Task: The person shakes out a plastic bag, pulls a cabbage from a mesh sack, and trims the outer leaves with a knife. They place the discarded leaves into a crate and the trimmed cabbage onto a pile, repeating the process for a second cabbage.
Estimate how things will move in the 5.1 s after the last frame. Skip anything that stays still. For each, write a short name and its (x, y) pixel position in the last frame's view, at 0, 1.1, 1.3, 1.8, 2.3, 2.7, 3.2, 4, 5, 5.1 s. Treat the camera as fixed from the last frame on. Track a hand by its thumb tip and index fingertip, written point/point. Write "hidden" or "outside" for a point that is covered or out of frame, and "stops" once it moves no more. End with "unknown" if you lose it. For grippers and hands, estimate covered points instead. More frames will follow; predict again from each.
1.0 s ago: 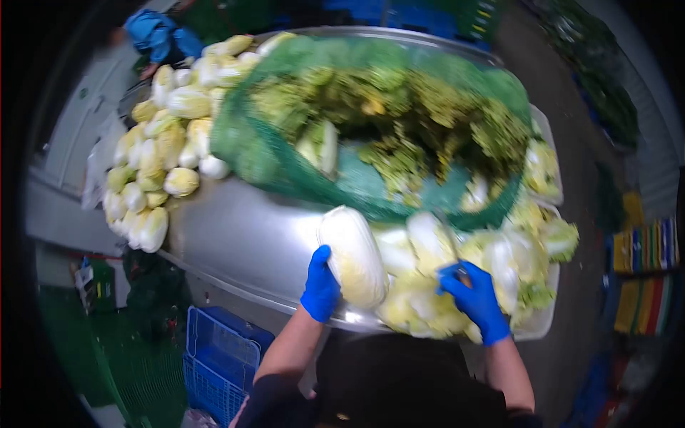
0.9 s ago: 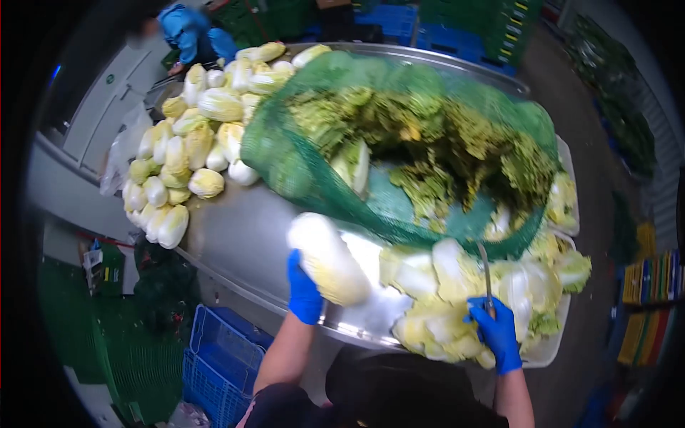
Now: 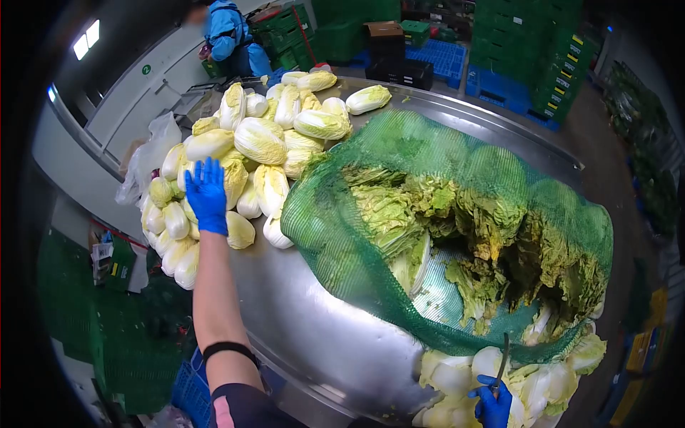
large green leafy cabbage: (498, 203) (498, 203) (498, 203) (498, 203) (510, 232) (503, 297) (463, 387) (489, 390) (463, 377) (463, 378)
small knife: (502, 366) hidden hidden hidden hidden hidden outside outside (521, 408) (521, 408)
bunch of loose pale cabbage leaves: (455, 391) (527, 387) (541, 386) (544, 398) stops
left hand: (186, 173)/(199, 160) (501, 417)/(518, 399) (515, 417)/(525, 398) (534, 257)/(521, 235) (566, 218)/(545, 202) (547, 345)/(542, 309) (473, 417)/(488, 392) (545, 425)/(549, 403) (502, 412)/(511, 364) (502, 411)/(510, 363)
right hand: (482, 386)/(481, 379) (525, 398)/(521, 399) (556, 390)/(552, 394) (568, 368)/(573, 355) (582, 258)/(580, 251) (557, 342)/(570, 321) outside outside (518, 410)/(521, 406) (518, 410)/(521, 406)

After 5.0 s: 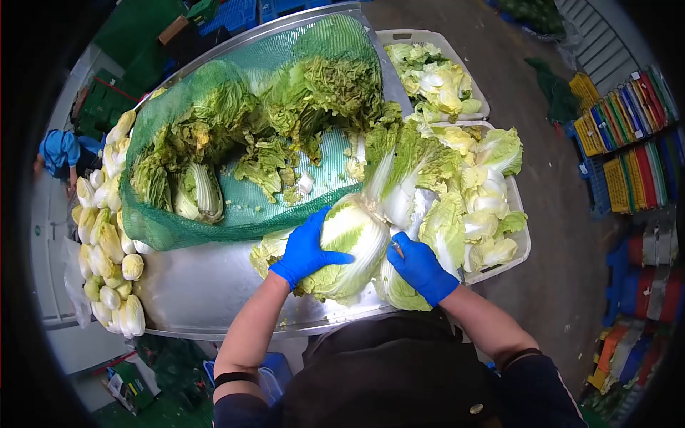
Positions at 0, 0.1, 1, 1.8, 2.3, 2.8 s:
large green leafy cabbage: (342, 248) (342, 248) (346, 246) (364, 257) (339, 262) (353, 270)
bunch of green outer cabbage leaves: (405, 171) (405, 171) (405, 171) (406, 169) (417, 164) (417, 164)
left hand: (352, 261)/(325, 207) (351, 260)/(324, 207) (349, 258)/(329, 209) (357, 241)/(323, 210) (323, 257)/(302, 223) (350, 248)/(342, 223)
right hand: (390, 251)/(396, 244) (388, 250)/(394, 244) (387, 242)/(387, 231) (401, 256)/(403, 249) (352, 260)/(363, 225) (360, 272)/(368, 238)

